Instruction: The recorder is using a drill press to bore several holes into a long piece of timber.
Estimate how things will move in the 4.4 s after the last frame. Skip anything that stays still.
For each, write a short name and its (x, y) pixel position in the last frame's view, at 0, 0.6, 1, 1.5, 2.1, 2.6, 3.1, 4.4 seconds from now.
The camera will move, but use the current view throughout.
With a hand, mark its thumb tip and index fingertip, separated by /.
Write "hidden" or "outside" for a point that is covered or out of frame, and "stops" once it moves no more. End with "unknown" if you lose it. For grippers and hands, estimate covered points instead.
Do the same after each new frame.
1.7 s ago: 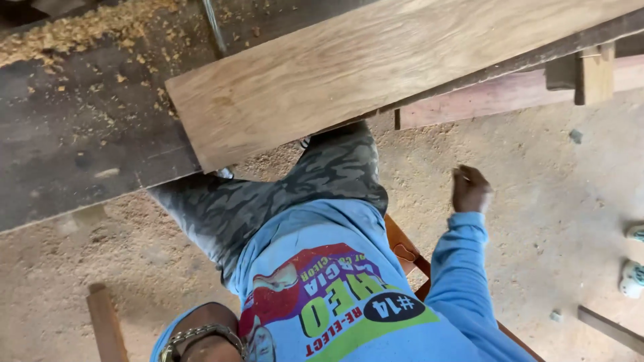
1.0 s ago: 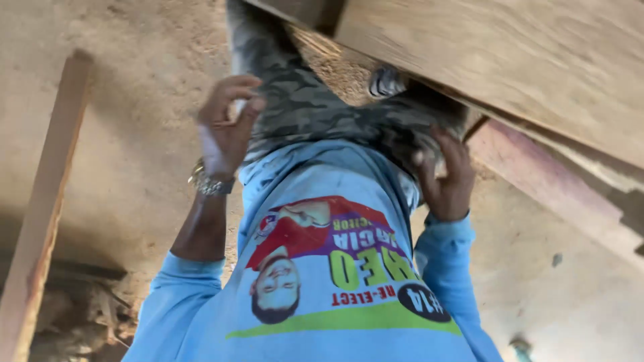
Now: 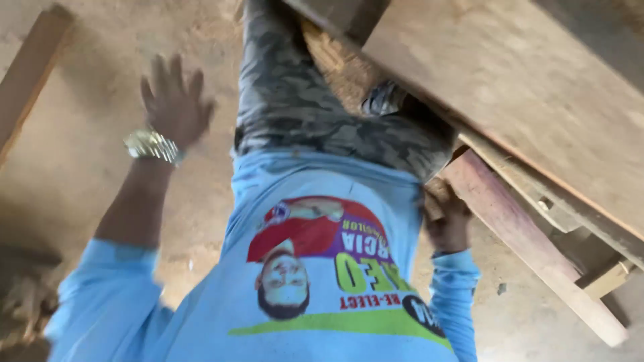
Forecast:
long light wooden plank: (528, 106) (528, 106) (528, 106) (528, 106) (528, 106) (640, 50) (580, 55) (575, 43)
left hand: (223, 102)/(214, 70) outside outside outside (318, 24)/(316, 16) (412, 45)/(404, 22) (428, 35)/(408, 27) (411, 23)/(414, 10)
right hand: (418, 199)/(425, 181) (272, 187)/(261, 175) (247, 182)/(247, 174) (315, 341)/(305, 308) (559, 136)/(568, 129) (541, 44)/(578, 18) (502, 42)/(527, 30) (500, 25)/(524, 14)

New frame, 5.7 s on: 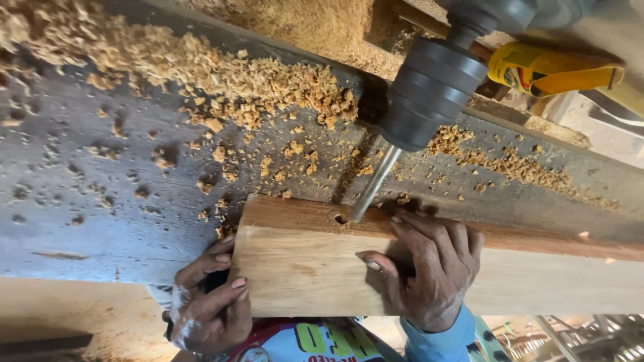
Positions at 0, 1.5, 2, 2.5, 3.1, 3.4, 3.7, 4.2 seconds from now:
long light wooden plank: (453, 269) (465, 286) (492, 320) (502, 333) (514, 347) (518, 349) (522, 347) (525, 344)
left hand: (249, 284)/(243, 280) (245, 275)/(247, 279) (238, 266)/(240, 268) (231, 258)/(234, 256) (232, 255)/(235, 256) stops
right hand: (364, 253)/(399, 222) (368, 248)/(398, 219) (400, 309)/(443, 271) (451, 295)/(468, 273) (455, 287)/(473, 270) (458, 285)/(475, 269) (460, 283)/(474, 267) (465, 282)/(479, 266)

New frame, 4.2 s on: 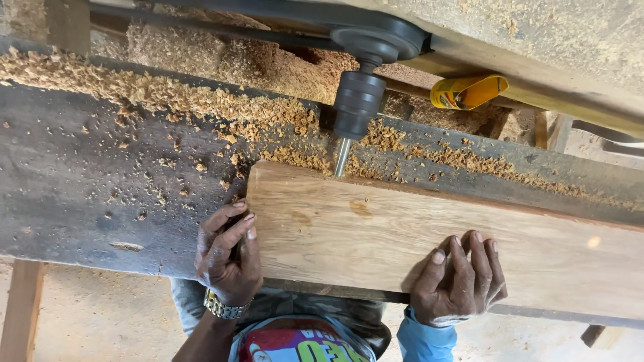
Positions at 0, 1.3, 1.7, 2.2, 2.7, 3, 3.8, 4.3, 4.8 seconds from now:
long light wooden plank: (458, 251) (458, 247) (458, 245) (461, 239) (474, 245) (495, 280) (495, 310) (501, 320) (470, 328)
left hand: (249, 226)/(250, 219) (248, 220)/(250, 214) (247, 220)/(248, 214) (249, 209)/(250, 201) (256, 198)/(255, 189) (273, 193)/(256, 156) (297, 217)/(285, 190) (298, 237)/(287, 193) (283, 247)/(274, 214)
right hand: (442, 254)/(452, 240) (448, 253)/(458, 239) (449, 251)/(459, 238) (452, 249)/(461, 235) (454, 245)/(467, 232) (436, 254)/(458, 242) (367, 229)/(396, 210) (362, 248)/(387, 221) (350, 290)/(380, 257)

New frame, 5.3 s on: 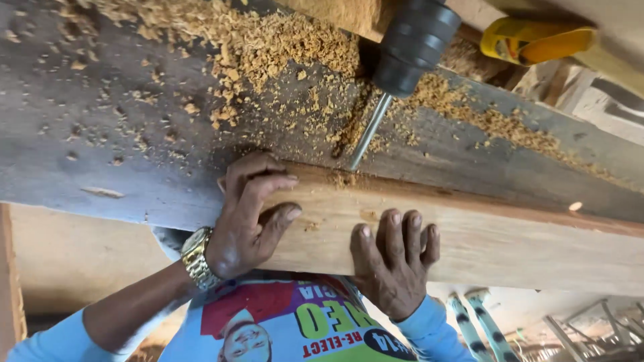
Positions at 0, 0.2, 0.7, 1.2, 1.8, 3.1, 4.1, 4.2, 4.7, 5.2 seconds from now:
long light wooden plank: (448, 239) (438, 230) (429, 218) (426, 211) (421, 208) (435, 208) (441, 200) (442, 200) (442, 186) (453, 213)
left hand: (297, 211)/(289, 181) (295, 216)/(285, 187) (292, 208)/(285, 178) (290, 203)/(282, 172) (290, 196)/(281, 166) (292, 186)/(286, 154) (297, 166)/(291, 130) (297, 164)/(292, 126) (299, 149)/(297, 107) (294, 142)/(294, 100)
right hand: (341, 266)/(365, 226) (342, 266)/(361, 233) (337, 261)/(357, 226) (337, 254)/(355, 220) (338, 250)/(355, 217) (336, 253)/(357, 209) (333, 243)/(363, 195) (334, 245)/(364, 194) (341, 235)/(369, 180) (339, 225)/(366, 178)

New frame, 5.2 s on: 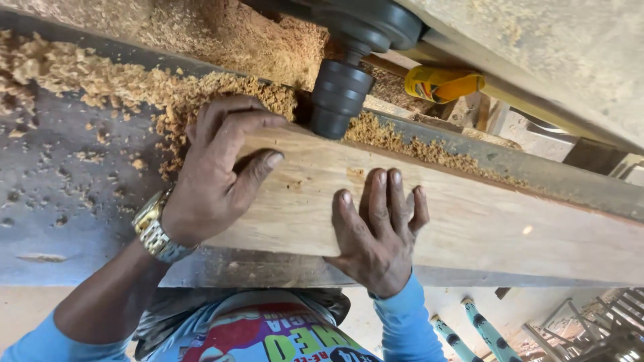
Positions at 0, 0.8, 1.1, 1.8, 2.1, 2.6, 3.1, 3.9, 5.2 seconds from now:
long light wooden plank: (418, 213) (442, 282) (428, 282) (396, 273) (392, 265) (392, 262) (390, 259) (392, 257) (406, 266)
left hand: (280, 162)/(278, 126) (279, 198)/(272, 169) (268, 231)/(262, 204) (267, 277)/(266, 256) (266, 274)/(266, 253) (259, 261)/(261, 242) (258, 255)/(258, 238) (259, 251)/(256, 235) (226, 328)/(228, 283)
right hand: (322, 237)/(343, 191) (304, 278)/(337, 234) (307, 292)/(327, 253) (340, 290)/(341, 279) (339, 294)/(339, 279) (336, 283)/(332, 274) (337, 280)/(331, 271) (334, 279)/(329, 268) (336, 289)/(339, 267)

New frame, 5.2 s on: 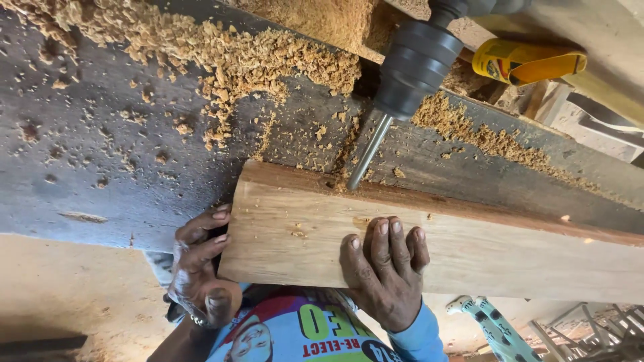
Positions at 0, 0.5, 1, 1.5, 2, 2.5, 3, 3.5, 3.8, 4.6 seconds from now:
long light wooden plank: (438, 245) (439, 247) (446, 251) (447, 247) (450, 245) (454, 247) (455, 245) (458, 244) (458, 242) (476, 245)
left hand: (217, 291)/(225, 240) (208, 292)/(223, 242) (205, 286)/(223, 237) (206, 274)/(224, 231) (201, 273)/(223, 228) (203, 268)/(223, 227) (206, 261)/(221, 222) (209, 256)/(222, 219) (207, 250)/(223, 215) (216, 221)/(226, 197)
right hand: (348, 257)/(355, 235) (345, 254)/(354, 233) (348, 259)/(352, 230) (350, 257)/(355, 227) (343, 267)/(357, 226) (346, 262)/(360, 225) (342, 270)/(361, 224) (353, 260)/(365, 220) (351, 271)/(364, 221) (363, 249)/(377, 212)

